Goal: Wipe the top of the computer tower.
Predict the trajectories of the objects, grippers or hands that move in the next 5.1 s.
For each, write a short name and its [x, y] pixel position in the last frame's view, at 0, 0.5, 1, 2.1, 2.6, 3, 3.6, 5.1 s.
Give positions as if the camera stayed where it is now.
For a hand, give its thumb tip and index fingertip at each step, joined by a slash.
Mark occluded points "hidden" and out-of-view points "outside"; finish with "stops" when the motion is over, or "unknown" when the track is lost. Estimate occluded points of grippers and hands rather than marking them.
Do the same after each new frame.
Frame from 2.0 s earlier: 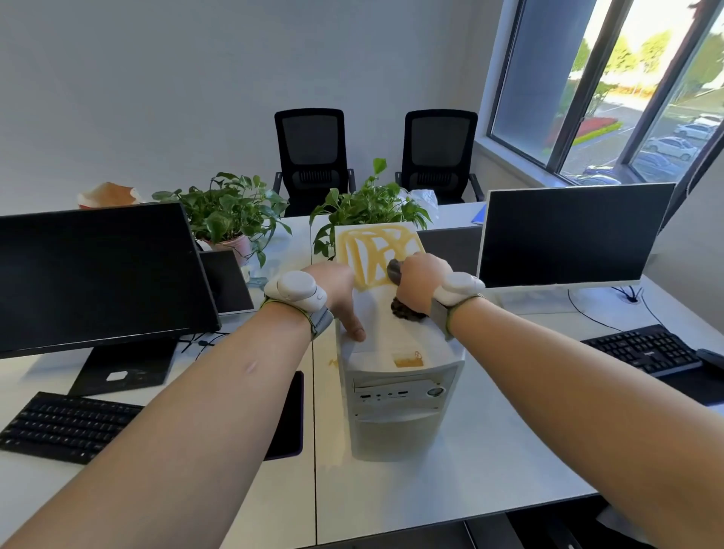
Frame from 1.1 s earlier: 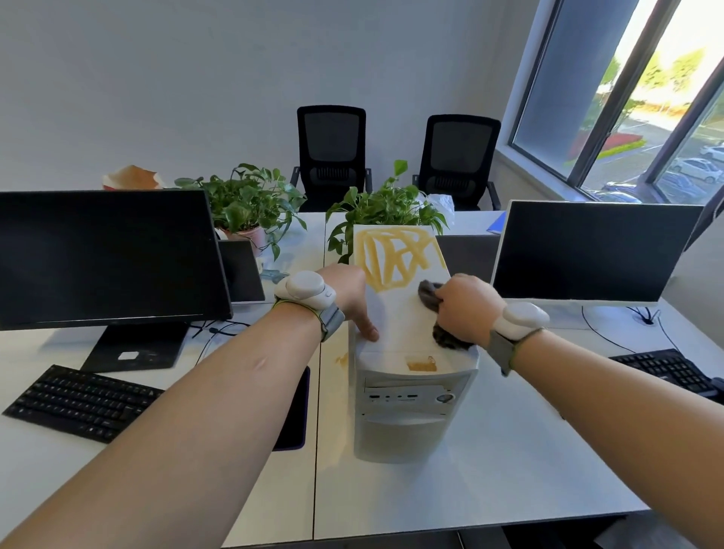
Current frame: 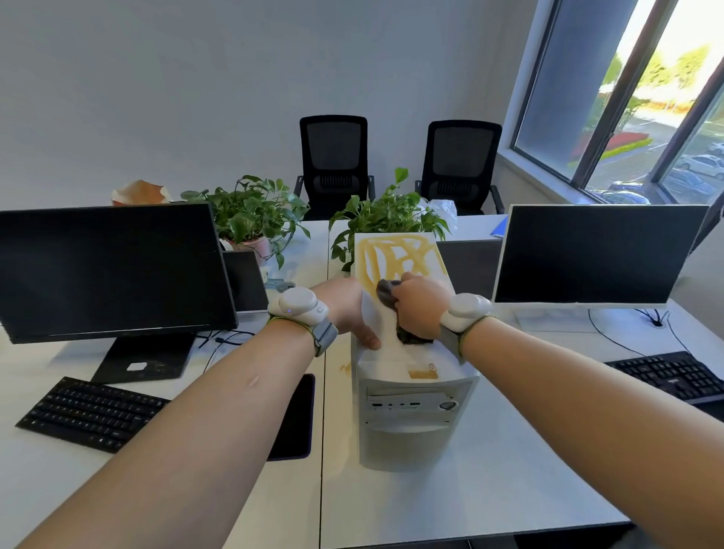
dark gray cleaning cloth: [398, 311] [389, 311] [365, 303] [439, 300] [423, 333] [398, 295] [432, 296] [354, 233]
left hand: [381, 347]/[351, 311] [379, 345]/[352, 300] [382, 333]/[342, 290] [379, 339]/[346, 316] [377, 347]/[351, 323] [379, 345]/[354, 320] [376, 344]/[353, 300] [363, 290]/[332, 259]
right hand: [403, 304]/[402, 301] [391, 313]/[396, 308] [367, 296]/[353, 292] [437, 306]/[441, 298] [423, 319]/[394, 307] [401, 312]/[395, 290] [446, 308]/[417, 286] [368, 225]/[359, 230]

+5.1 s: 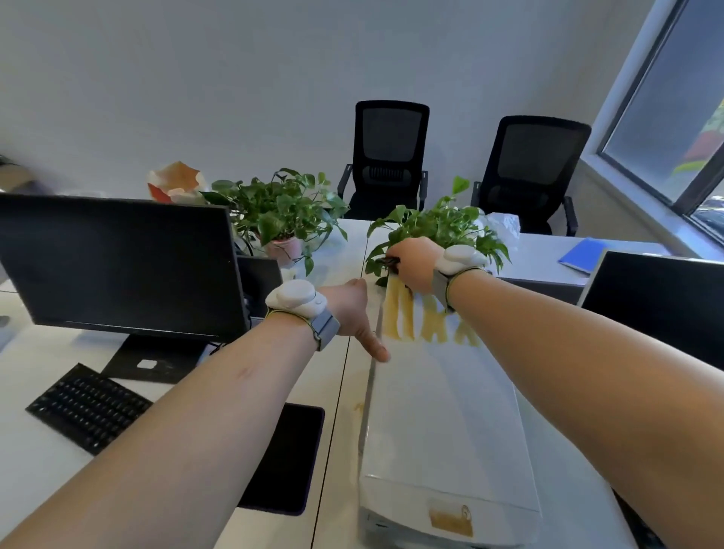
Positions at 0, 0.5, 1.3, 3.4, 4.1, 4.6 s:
dark gray cleaning cloth: [389, 268] [385, 305] [447, 381] [503, 385] [471, 427] [492, 326]
left hand: [388, 352]/[357, 297] [390, 359]/[360, 295] [399, 378]/[385, 325] [437, 387]/[406, 350] [444, 384]/[401, 330] [441, 385]/[401, 307]
right hand: [408, 261]/[396, 264] [402, 307]/[381, 300] [460, 377]/[428, 364] [515, 388]/[494, 384] [482, 435]/[464, 442] [502, 326]/[499, 342]

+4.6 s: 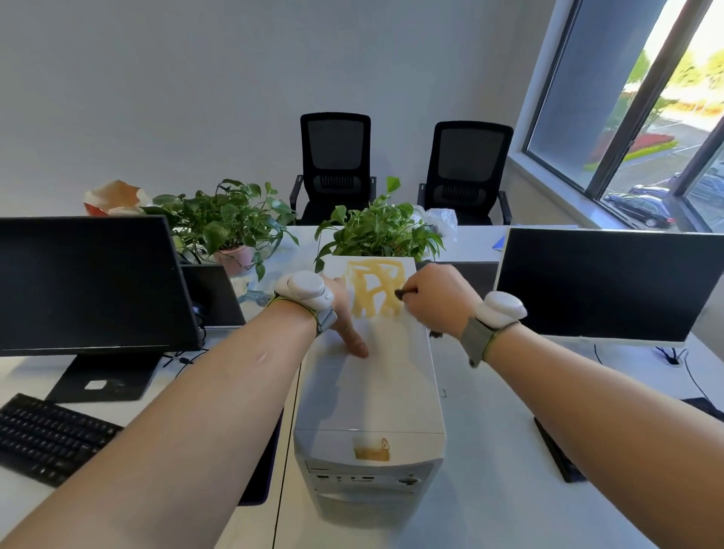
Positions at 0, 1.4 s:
dark gray cleaning cloth: [407, 294] [397, 307]
left hand: [368, 349]/[334, 290] [336, 358]/[325, 291]
right hand: [414, 293]/[415, 308] [409, 312]/[396, 315]

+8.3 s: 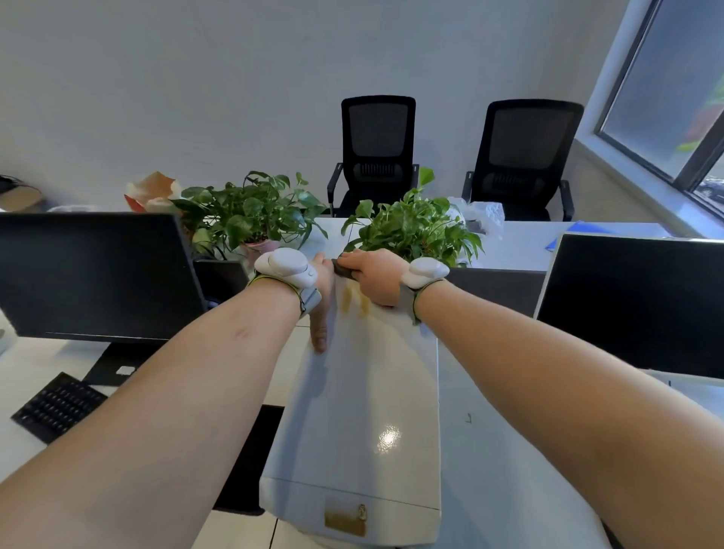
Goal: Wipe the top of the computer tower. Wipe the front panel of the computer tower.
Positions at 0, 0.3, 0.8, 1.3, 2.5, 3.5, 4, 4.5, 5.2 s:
dark gray cleaning cloth: [345, 269] [352, 273] [339, 320] [366, 341] [316, 350] [399, 515] [391, 456] [349, 455] outside
left hand: [326, 326]/[320, 270] [322, 351]/[326, 265] [321, 357]/[353, 251] [324, 355]/[334, 280] [315, 319]/[305, 295] [337, 438]/[327, 434] [327, 434]/[330, 438] [337, 447]/[339, 446] [335, 433]/[355, 409]
right hand: [359, 269]/[338, 259] [367, 270]/[344, 261] [354, 319]/[330, 307] [387, 346]/[360, 327] [333, 357]/[312, 334] outside/[413, 511] [417, 486]/[399, 471] [361, 472]/[344, 451] outside

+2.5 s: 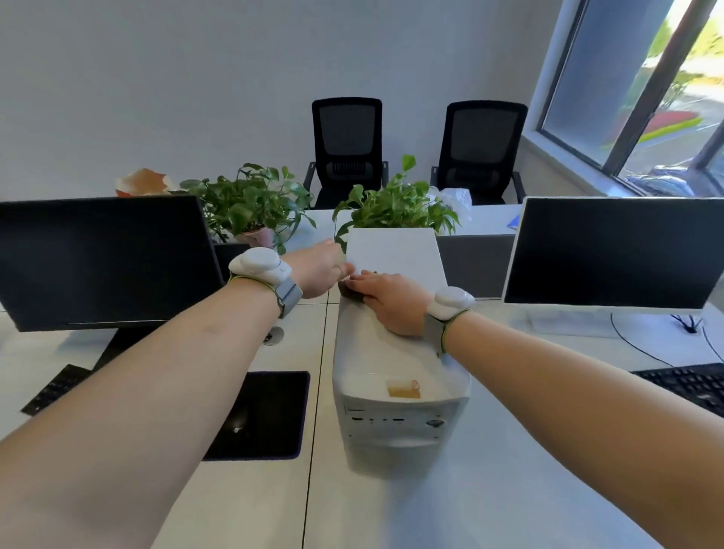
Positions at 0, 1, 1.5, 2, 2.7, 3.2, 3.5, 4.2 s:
dark gray cleaning cloth: [352, 290] [441, 383] [429, 348] [398, 350] [458, 437] [435, 436] [436, 435] [421, 444]
left hand: [352, 263]/[336, 249] [386, 342]/[372, 348] [377, 341]/[379, 344] [387, 349]/[388, 347] [382, 341]/[392, 327] stops
right hand: [368, 293]/[346, 279] [460, 421]/[452, 377] [451, 365]/[435, 359] [410, 358]/[392, 351] [462, 423]/[470, 410] [431, 439]/[436, 421] [432, 430]/[438, 417] [415, 429]/[420, 411]

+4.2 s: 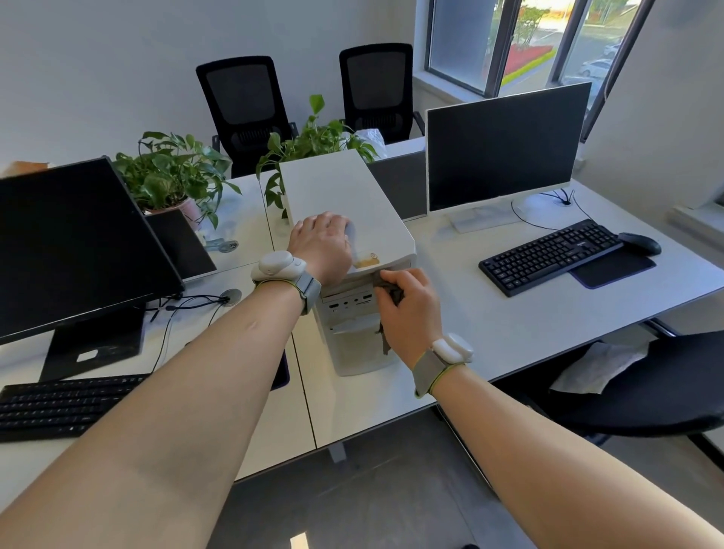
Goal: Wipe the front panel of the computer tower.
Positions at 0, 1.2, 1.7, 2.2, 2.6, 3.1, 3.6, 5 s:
dark gray cleaning cloth: [389, 298] [371, 299] [362, 307] [352, 303] [346, 303] [343, 311] [336, 330] [395, 296]
right hand: [382, 288]/[383, 275] [365, 293]/[364, 283] [359, 301]/[357, 289] [347, 292]/[346, 280] [341, 292]/[340, 279] [339, 306]/[347, 295] [330, 310]/[337, 304] [390, 275]/[401, 275]

